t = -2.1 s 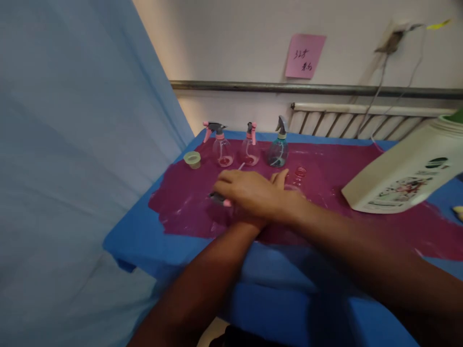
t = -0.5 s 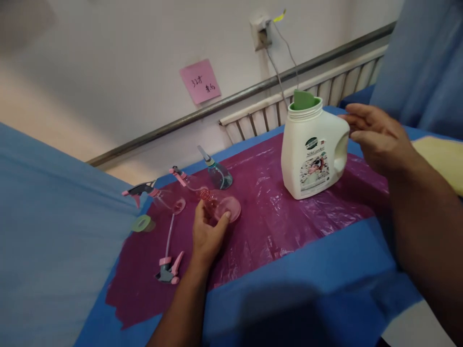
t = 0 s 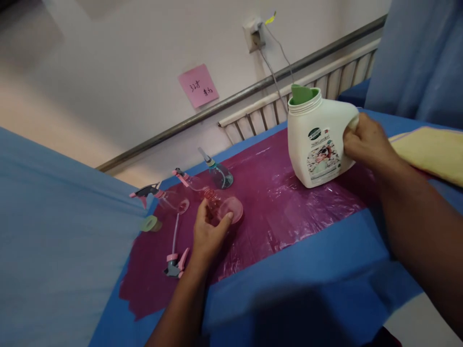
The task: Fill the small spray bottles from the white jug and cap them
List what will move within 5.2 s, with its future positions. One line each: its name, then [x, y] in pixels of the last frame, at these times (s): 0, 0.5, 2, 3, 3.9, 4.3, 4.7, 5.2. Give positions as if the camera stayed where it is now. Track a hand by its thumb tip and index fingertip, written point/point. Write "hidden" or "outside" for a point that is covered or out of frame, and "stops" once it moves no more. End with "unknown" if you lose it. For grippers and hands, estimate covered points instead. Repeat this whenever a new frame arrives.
white jug with green spout: [311, 143] [313, 136] [272, 171] [268, 178] stops
clear pink bottle body: [225, 208] [219, 209] [202, 198] [203, 204] [207, 210] stops
left hand: [230, 212]/[215, 197] [227, 217]/[207, 196] [205, 213]/[199, 183] [199, 222]/[201, 189] [198, 228]/[205, 197] [198, 228]/[205, 194] [199, 226]/[207, 194] [199, 221]/[206, 190]

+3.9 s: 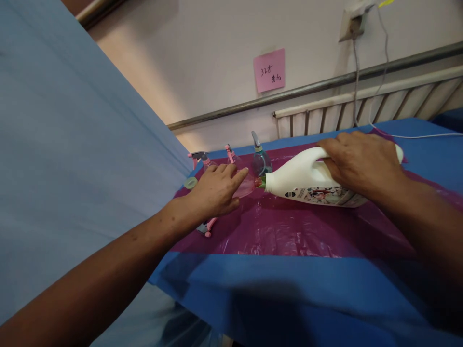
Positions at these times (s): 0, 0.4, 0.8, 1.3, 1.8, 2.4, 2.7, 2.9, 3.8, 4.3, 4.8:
white jug with green spout: [320, 179] [320, 180] [320, 180] [321, 178] [321, 178] [321, 178] [322, 178] [322, 179] [321, 177] [323, 177] [329, 176]
clear pink bottle body: [246, 185] [247, 185] [248, 184] [249, 183] [249, 183] [250, 183] [250, 183] [251, 183] [253, 180] [258, 178] [263, 173]
left hand: [234, 198]/[247, 173] [234, 197]/[248, 171] [236, 196]/[249, 171] [237, 192]/[250, 167] [235, 191]/[251, 167] [236, 190]/[254, 166] [236, 190]/[254, 166] [236, 188]/[254, 167] [236, 185]/[255, 166] [239, 178]/[261, 164] [249, 172]/[270, 160]
right hand: [327, 154]/[326, 151] [326, 154]/[327, 151] [327, 155]/[326, 150] [326, 153]/[325, 148] [326, 153]/[326, 149] [326, 153]/[326, 149] [329, 153]/[326, 149] [330, 152]/[326, 150] [331, 153]/[327, 149] [335, 153]/[329, 148] [346, 153]/[336, 148]

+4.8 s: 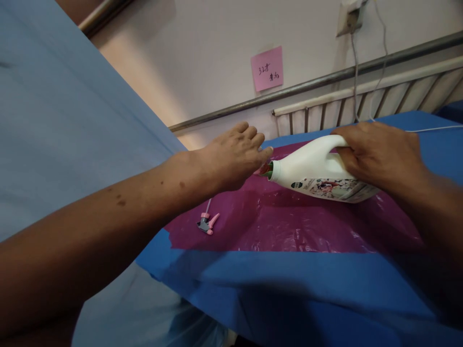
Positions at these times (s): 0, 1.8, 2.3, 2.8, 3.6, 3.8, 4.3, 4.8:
white jug with green spout: [327, 172] hidden [366, 152] stops
clear pink bottle body: [260, 170] [269, 190] [277, 190] [279, 192] [268, 190] stops
pink and grey spray head with tube: [207, 224] [207, 224] [207, 224] [207, 235] [232, 125] [256, 119] [260, 158] [267, 170]
left hand: [246, 169]/[267, 157] [278, 203]/[266, 178] [283, 204]/[272, 178] [286, 208]/[273, 180] [276, 201]/[266, 177] stops

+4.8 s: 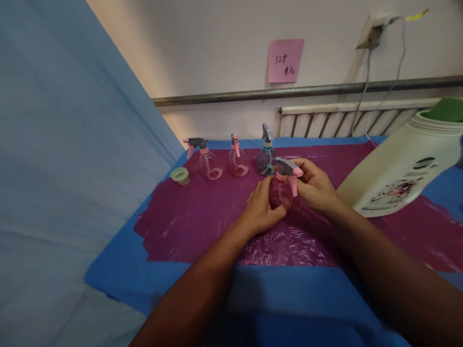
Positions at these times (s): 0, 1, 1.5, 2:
pink and grey spray head with tube: [288, 171] [279, 169] [286, 168] [276, 166]
right hand: [279, 180]/[284, 168] [277, 175]/[277, 165] [282, 178]/[276, 177] [274, 178]/[287, 172]

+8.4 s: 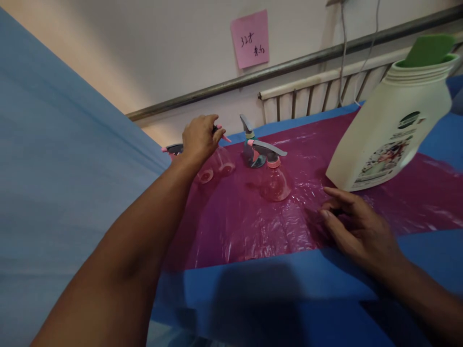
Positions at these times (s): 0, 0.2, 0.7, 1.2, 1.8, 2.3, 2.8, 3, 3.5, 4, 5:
pink and grey spray head with tube: [267, 150] [267, 150] [267, 150] [267, 150] [267, 150] [267, 150] [267, 150] [267, 150] [267, 150] [267, 150] [286, 157]
left hand: [222, 132]/[218, 118] [221, 131]/[216, 119] [214, 133]/[211, 116] [257, 179]/[244, 170] [281, 184]/[265, 163] [266, 185]/[253, 168] [266, 188]/[262, 200] [258, 178]/[260, 204] [252, 176]/[268, 210] [261, 179]/[263, 184] [288, 193]/[274, 170]
right hand: [324, 213]/[323, 189] [324, 213]/[323, 190] [323, 212]/[321, 191] [318, 211]/[315, 192] [278, 318]/[253, 276] unknown

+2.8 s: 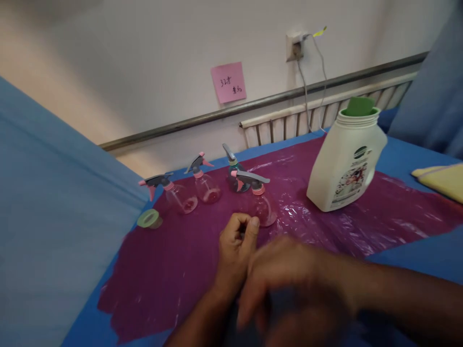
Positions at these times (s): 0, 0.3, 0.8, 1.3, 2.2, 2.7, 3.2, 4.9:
white jug with green spout: [347, 159] [347, 159] [347, 159] [347, 159] [347, 159] [347, 159] [347, 159] [332, 161]
clear pink bottle body: [263, 209] [263, 209] [263, 209] [263, 209] [270, 213] [271, 212] [279, 210] [260, 207]
pink and grey spray head with tube: [251, 181] [251, 181] [251, 181] [251, 181] [270, 187] [232, 240] [186, 302] [173, 271]
left hand: [256, 219]/[253, 231] [246, 210]/[251, 237] [240, 209]/[259, 243] [249, 209]/[252, 213] [278, 220]/[262, 197] [281, 220]/[264, 197] [294, 230]/[266, 198] [269, 211]/[248, 191]

